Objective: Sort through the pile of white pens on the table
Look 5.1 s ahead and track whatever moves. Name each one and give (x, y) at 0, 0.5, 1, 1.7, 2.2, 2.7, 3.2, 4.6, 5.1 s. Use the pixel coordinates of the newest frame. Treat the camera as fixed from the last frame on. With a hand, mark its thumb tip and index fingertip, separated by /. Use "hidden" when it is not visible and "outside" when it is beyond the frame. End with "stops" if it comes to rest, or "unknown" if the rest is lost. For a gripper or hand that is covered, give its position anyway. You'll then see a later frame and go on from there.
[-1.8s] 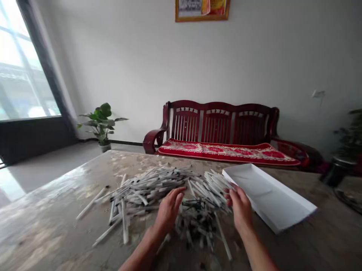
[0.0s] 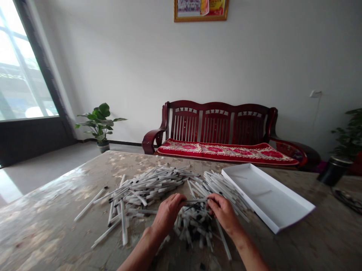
white pen: (196, 200) (196, 200) (197, 199) (197, 200) (196, 199) (196, 201) (190, 200) (184, 191) (193, 200)
thin dark pen refill: hidden hidden hidden hidden hidden (200, 198) (205, 191) (208, 192) (201, 198)
left hand: (184, 201)/(186, 203) (185, 202)/(187, 204) (185, 202)/(188, 204) (185, 202)/(188, 204) (183, 201)/(186, 203) (186, 203)/(188, 205) (185, 202)/(188, 199) (175, 190)/(176, 192) (183, 195)/(184, 197)
right hand: (207, 200)/(206, 202) (208, 198)/(206, 198) (210, 195)/(207, 196) (209, 196)/(208, 205) (209, 198)/(208, 201) (207, 198)/(204, 198) (217, 191)/(216, 190) (218, 191)/(213, 192) (207, 198)/(204, 200)

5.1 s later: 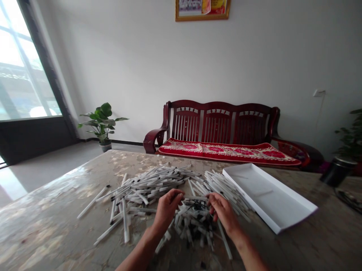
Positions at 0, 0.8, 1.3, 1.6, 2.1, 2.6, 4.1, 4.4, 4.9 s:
left hand: (184, 194)/(184, 196) (156, 209)/(161, 209) (195, 208)/(194, 208) (193, 206)/(194, 207) (195, 206)/(195, 207) (195, 207)/(195, 207) (190, 201)/(192, 202) (180, 195)/(186, 190) (196, 208)/(198, 205)
right hand: (208, 197)/(205, 200) (220, 193)/(218, 188) (202, 201)/(203, 215) (201, 204)/(199, 206) (202, 202)/(199, 205) (203, 201)/(200, 208) (215, 194)/(212, 197) (227, 190)/(223, 192) (204, 200)/(202, 208)

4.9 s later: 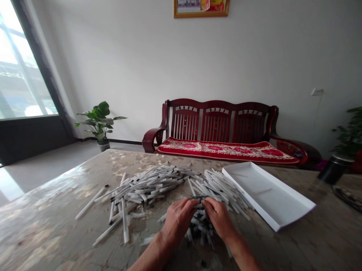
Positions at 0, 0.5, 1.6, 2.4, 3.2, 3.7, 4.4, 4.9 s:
left hand: (196, 207)/(198, 205) (189, 201)/(193, 199) (160, 198)/(162, 197) (198, 209)/(196, 207) (192, 204)/(193, 206) stops
right hand: (204, 199)/(202, 207) (213, 191)/(213, 203) (222, 192)/(219, 189) (201, 201)/(205, 215) (203, 201)/(201, 207) (204, 201)/(200, 199) (203, 200)/(202, 208) (204, 200)/(201, 203)

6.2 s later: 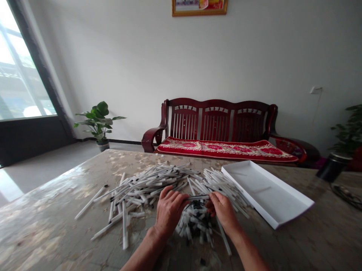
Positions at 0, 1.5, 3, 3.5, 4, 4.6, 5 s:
white pen: (198, 197) (232, 181) hidden hidden hidden hidden hidden
left hand: (188, 198)/(187, 199) (165, 192)/(166, 187) (189, 202)/(189, 202) stops
right hand: (209, 192)/(207, 200) (234, 188)/(237, 182) (207, 193)/(210, 204) (209, 192)/(208, 203) (209, 193)/(206, 200) (207, 195)/(209, 204) (208, 194)/(207, 201)

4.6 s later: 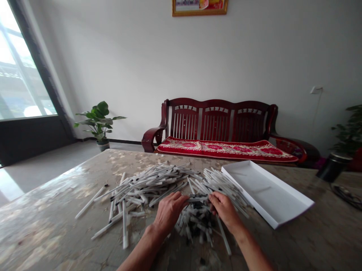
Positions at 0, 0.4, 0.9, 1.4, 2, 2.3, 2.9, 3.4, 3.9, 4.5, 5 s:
white pen: (197, 199) (198, 198) (198, 198) (198, 198) (198, 197) (198, 197) (177, 179) (198, 200) stops
thin dark pen refill: hidden hidden hidden hidden (209, 190) (209, 190) (216, 186) (206, 193) (204, 195) hidden hidden
left hand: (188, 201)/(188, 201) (188, 201)/(188, 201) (188, 201)/(188, 201) (187, 201)/(188, 201) (187, 201)/(188, 201) (188, 202)/(188, 202) (170, 188)/(174, 184) (188, 202)/(193, 199) (188, 199)/(188, 206) (188, 199)/(189, 203) (187, 201)/(186, 208)
right hand: (207, 194)/(209, 204) (208, 194)/(207, 201) (208, 194)/(208, 201) (208, 195)/(207, 198) (209, 192)/(207, 194) (209, 193)/(207, 198) (230, 185)/(229, 191) (209, 192)/(204, 196) (211, 191)/(208, 197) (210, 190)/(207, 196) (207, 193)/(208, 202)

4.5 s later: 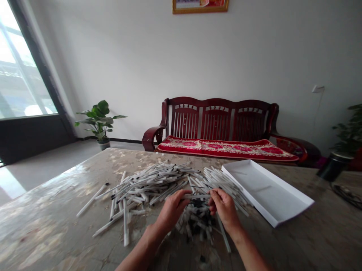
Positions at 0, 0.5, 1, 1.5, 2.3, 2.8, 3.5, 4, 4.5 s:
white pen: (198, 196) (198, 199) (197, 198) (198, 210) (196, 204) (196, 206) (195, 195) (201, 203) (198, 207)
left hand: (188, 197)/(189, 201) (187, 199)/(187, 207) (190, 197)/(191, 203) (193, 207)/(193, 210) (191, 201)/(192, 207) (189, 202)/(189, 208) (192, 195)/(197, 195) (195, 206)/(195, 210) (194, 209)/(192, 217)
right hand: (210, 189)/(207, 195) (207, 192)/(208, 201) (207, 191)/(208, 201) (203, 208)/(203, 225) (199, 207)/(198, 211) (199, 207)/(206, 220) (198, 196)/(194, 208) (205, 194)/(203, 206) (195, 209)/(200, 219)

